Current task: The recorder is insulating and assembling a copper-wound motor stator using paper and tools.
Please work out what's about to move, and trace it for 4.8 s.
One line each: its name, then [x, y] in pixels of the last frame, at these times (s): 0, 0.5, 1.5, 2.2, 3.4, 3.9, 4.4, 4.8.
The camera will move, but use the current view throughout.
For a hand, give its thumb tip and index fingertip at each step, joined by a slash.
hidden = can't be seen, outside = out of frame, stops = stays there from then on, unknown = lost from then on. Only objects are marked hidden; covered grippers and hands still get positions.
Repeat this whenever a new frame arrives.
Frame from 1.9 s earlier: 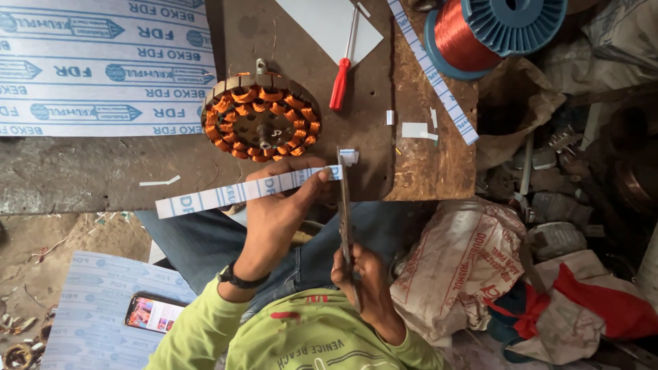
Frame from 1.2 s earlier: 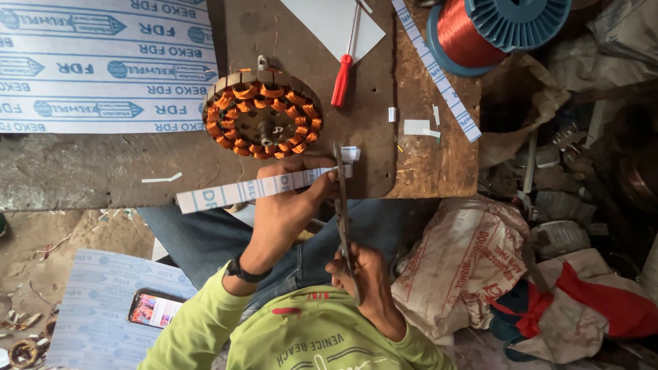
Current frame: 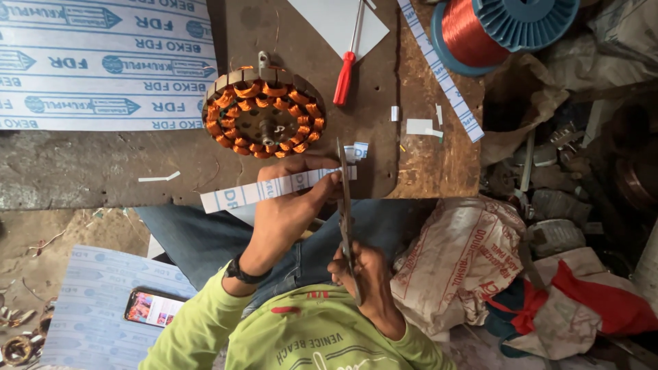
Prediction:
blue-printed white paper strip: [278, 187] [275, 192] [291, 183] [298, 188] [303, 185] [311, 184] [312, 182] [307, 184]

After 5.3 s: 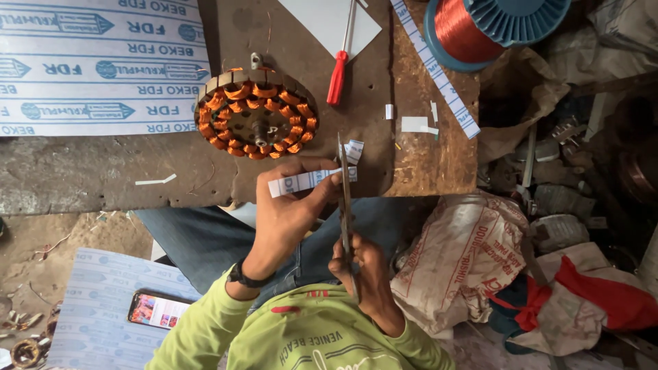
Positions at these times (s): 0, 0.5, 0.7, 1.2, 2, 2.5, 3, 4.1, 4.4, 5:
blue-printed white paper strip: [311, 180] [306, 178] [306, 179] [320, 178] [314, 176] [326, 177] [326, 176] [331, 177] [329, 173] [335, 173]

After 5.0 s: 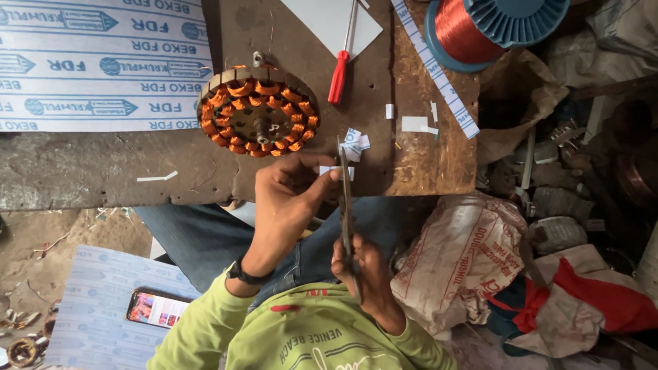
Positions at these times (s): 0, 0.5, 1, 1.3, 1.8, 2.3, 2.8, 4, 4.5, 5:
large metal scissors: [347, 218] [346, 216] [344, 215] [349, 219] [345, 214] [347, 214] [348, 212] [419, 120] stops
blue-printed white paper strip: [335, 173] [335, 171] [328, 170] [337, 172] [345, 174] [349, 172] [351, 171] hidden hidden hidden
blue-printed white paper strip: [433, 68] [433, 68] [433, 68] [433, 68] [433, 68] [433, 68] [433, 68] [433, 68] [445, 85] [182, 237]
left hand: [335, 172]/[334, 164] [333, 173]/[336, 166] [330, 171]/[334, 165] [330, 170]/[330, 165] [334, 173]/[336, 169] [336, 173]/[339, 167] [337, 173]/[342, 163] [333, 225]/[339, 206] [357, 241]/[354, 211] [295, 218]/[299, 199]
right hand: [326, 264]/[335, 256] [325, 261]/[338, 256] [328, 257]/[337, 256] [329, 267]/[337, 256] [325, 260]/[337, 255] [327, 261]/[339, 256] [326, 260]/[340, 258] [461, 130]/[472, 125] [495, 152]/[499, 148] [418, 169]/[441, 148]

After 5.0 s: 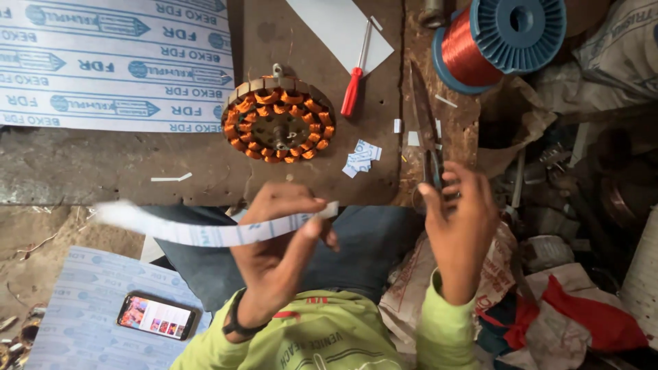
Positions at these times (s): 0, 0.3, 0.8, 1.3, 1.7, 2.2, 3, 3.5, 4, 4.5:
large metal scissors: [427, 138] [430, 142] [409, 218] [356, 231] [355, 233] [362, 238] [352, 231] [357, 236] [352, 232] [356, 235]
blue-printed white paper strip: [216, 235] [172, 241] [242, 198] [254, 202] [257, 202] [264, 210] [258, 200] [261, 203] stops
left hand: [316, 223]/[321, 206] [304, 216]/[304, 201] [334, 173]/[331, 164] [345, 178]/[344, 172] [347, 181]/[347, 177] [336, 185]/[341, 175] [342, 183]/[343, 177] [343, 184]/[342, 177] [345, 184]/[345, 177] [338, 184]/[343, 176]
right hand: [424, 185]/[447, 166] [427, 190]/[446, 178] [381, 262]/[380, 242] [343, 273]/[347, 269] [335, 280]/[346, 280] [343, 280]/[349, 273] [333, 275]/[341, 275] [341, 276]/[345, 271] [330, 278]/[340, 275] [335, 276]/[342, 272]

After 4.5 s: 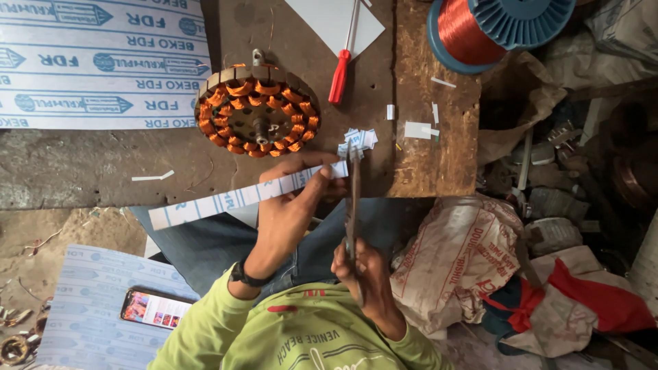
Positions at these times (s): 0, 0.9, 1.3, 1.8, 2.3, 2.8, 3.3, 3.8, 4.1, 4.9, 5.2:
blue-printed white paper strip: [250, 194] [258, 188] [272, 184] [276, 184] [271, 184] [280, 180] [285, 180] [281, 178] [286, 185] [293, 179] [289, 178]

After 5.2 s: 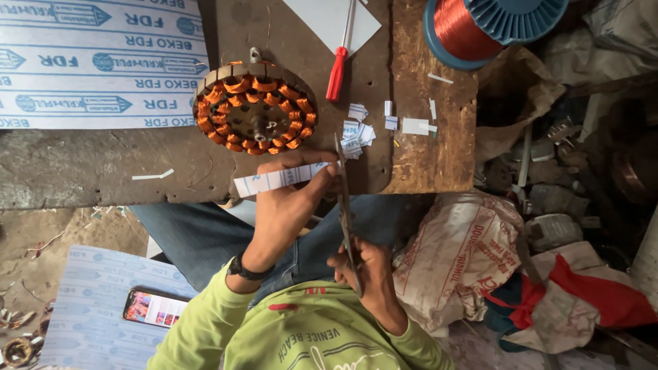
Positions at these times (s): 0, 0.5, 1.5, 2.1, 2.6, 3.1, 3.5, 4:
blue-printed white paper strip: [287, 178] [298, 176] [301, 174] [309, 174] [310, 171] [317, 173] [315, 176] [324, 175]

